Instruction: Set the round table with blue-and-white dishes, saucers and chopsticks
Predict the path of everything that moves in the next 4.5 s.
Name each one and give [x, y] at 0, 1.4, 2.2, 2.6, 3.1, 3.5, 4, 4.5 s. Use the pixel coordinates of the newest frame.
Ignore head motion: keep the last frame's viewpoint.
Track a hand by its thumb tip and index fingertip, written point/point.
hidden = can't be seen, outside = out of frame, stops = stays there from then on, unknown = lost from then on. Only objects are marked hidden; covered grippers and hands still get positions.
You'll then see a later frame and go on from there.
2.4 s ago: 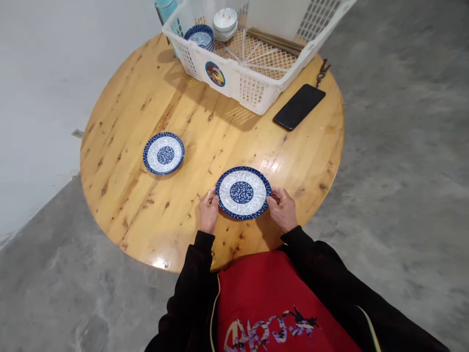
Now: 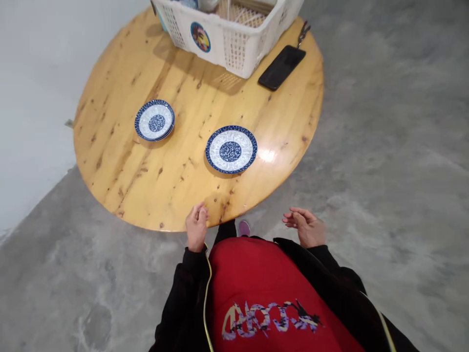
blue-and-white dish: [155, 120] [155, 120] [155, 120] [155, 120] [155, 120] [155, 123] [155, 123] [140, 114]
left hand: [205, 208]/[205, 204] [158, 272]/[164, 261] [132, 234]/[141, 227] [124, 196]/[131, 193] [127, 148]/[132, 146] [134, 126]/[139, 125] [137, 125]/[139, 118] [117, 118]/[120, 106]
right hand: [291, 210]/[290, 211] [198, 257]/[194, 255] [163, 235]/[161, 235] [155, 201]/[156, 201] [169, 156]/[174, 152] [168, 136]/[173, 132] [167, 133]/[171, 130] [151, 133]/[157, 129]

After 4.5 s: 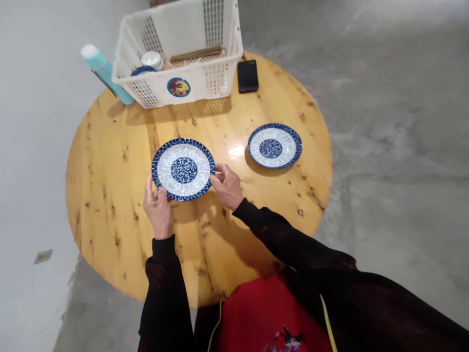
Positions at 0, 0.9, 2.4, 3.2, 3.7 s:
blue-and-white dish: [183, 169] [220, 230] stops
left hand: [165, 188]/[154, 178] [201, 236]/[193, 223] [192, 248]/[189, 238] [220, 312]/[216, 297] [238, 346]/[232, 325]
right hand: [211, 177]/[210, 171] [242, 240]/[247, 235] [271, 261]/[276, 256] [273, 308]/[268, 300] [263, 330]/[257, 323]

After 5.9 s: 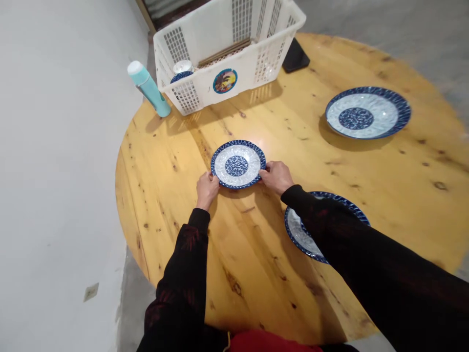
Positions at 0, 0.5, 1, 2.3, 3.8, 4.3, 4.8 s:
blue-and-white dish: [238, 164] [233, 156] [233, 154] [205, 246] [206, 242] [211, 242] [202, 237]
left hand: [217, 176]/[219, 177] [210, 167]/[210, 156] unknown

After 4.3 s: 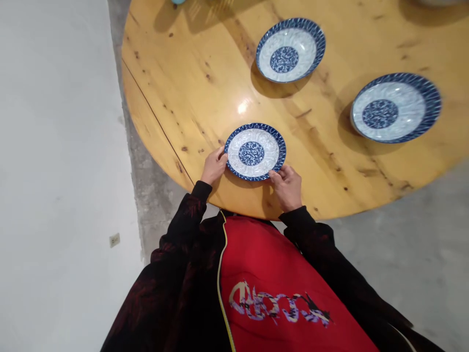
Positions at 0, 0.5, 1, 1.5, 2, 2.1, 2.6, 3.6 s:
blue-and-white dish: [254, 152] [248, 144] stops
right hand: [268, 170]/[270, 167] [270, 164]/[268, 162] [304, 206]/[298, 204] [277, 218]/[274, 214] [212, 209]/[213, 206] [196, 208]/[197, 205] [194, 190]/[199, 188] [230, 154]/[232, 161]

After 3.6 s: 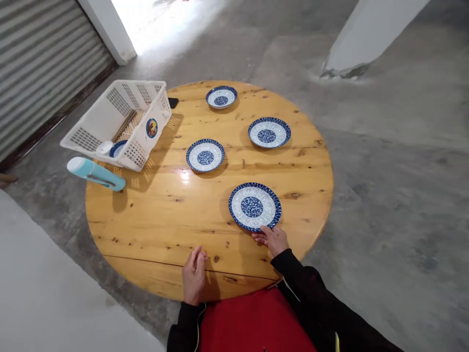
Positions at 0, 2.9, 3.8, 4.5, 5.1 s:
blue-and-white dish: [254, 207] [261, 214] [261, 214] [260, 209] [253, 210]
blue-and-white dish: [205, 155] [160, 213] [164, 215] [159, 209] [156, 209]
left hand: [202, 254]/[202, 248] [146, 228]/[149, 234] [152, 230]/[152, 236] [148, 224]/[149, 227] [146, 225]/[148, 226]
right hand: [256, 225]/[262, 227] [184, 226]/[188, 227] [240, 250]/[240, 248] [257, 225]/[255, 231] [251, 229]/[251, 232]

